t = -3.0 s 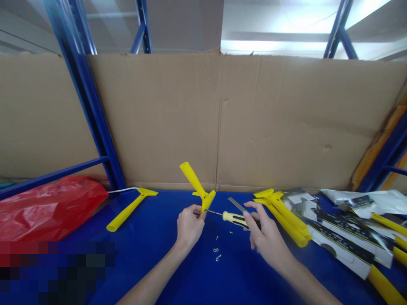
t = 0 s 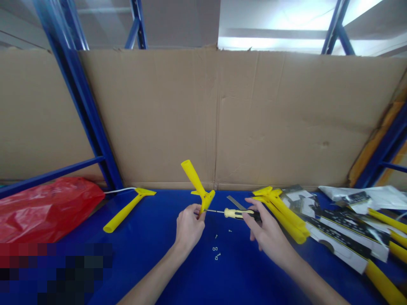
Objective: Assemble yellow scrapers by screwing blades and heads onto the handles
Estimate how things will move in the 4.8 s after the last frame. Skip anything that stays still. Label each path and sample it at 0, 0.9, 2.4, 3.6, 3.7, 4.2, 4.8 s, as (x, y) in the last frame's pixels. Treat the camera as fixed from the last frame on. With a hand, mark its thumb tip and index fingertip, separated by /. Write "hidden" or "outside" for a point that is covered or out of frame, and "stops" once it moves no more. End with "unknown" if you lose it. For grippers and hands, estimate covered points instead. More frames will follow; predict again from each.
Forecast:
yellow scraper: (200, 187) (197, 187) (202, 187) (206, 187) (198, 191) (211, 190) (236, 218)
right hand: (246, 211)/(245, 200) (242, 216)/(242, 209) (244, 211)/(241, 219) (242, 213)/(243, 222) (245, 209)/(245, 219) (244, 211)/(243, 207) (245, 214)/(242, 212)

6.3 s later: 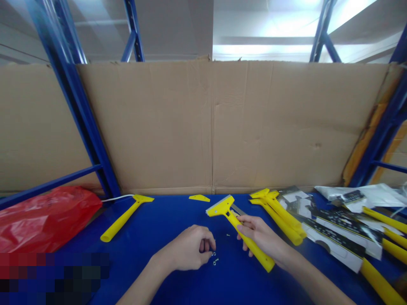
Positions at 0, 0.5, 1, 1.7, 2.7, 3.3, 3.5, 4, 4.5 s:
yellow scraper: (239, 227) (239, 230) (231, 241) (229, 242) (231, 241) (235, 241) (236, 242) (206, 198) (200, 198)
small metal nut: (212, 253) (212, 231) hidden hidden hidden hidden hidden hidden hidden
left hand: (209, 253)/(215, 254) (210, 231)/(211, 237) (213, 215)/(215, 218) (214, 215)/(208, 215) (211, 213)/(213, 211) (209, 226)/(220, 210) (205, 224)/(220, 211) (207, 216)/(211, 213) (214, 215)/(213, 213)
right hand: (236, 225)/(233, 221) (234, 228)/(230, 223) (227, 242)/(220, 235) (226, 243)/(221, 244) (227, 241)/(220, 229) (228, 235)/(222, 227) (227, 234)/(223, 236) (229, 227)/(225, 229) (231, 233)/(227, 240)

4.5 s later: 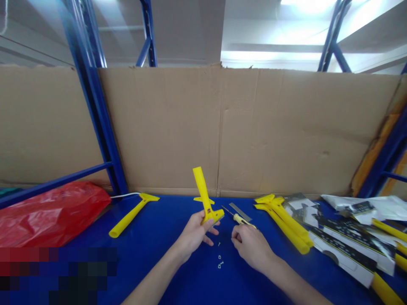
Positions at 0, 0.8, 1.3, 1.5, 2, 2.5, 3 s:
yellow and black screwdriver: (241, 220) (241, 220) (241, 220) (241, 220) (242, 219) (250, 218) (247, 212)
small metal screw: (233, 238) (221, 218) (222, 217) hidden hidden hidden hidden
right hand: (235, 237)/(232, 244) (222, 217)/(220, 219) (224, 217)/(221, 220) (225, 218)/(225, 214) (236, 215)/(236, 214) (259, 224)/(254, 218) (256, 215)/(250, 210)

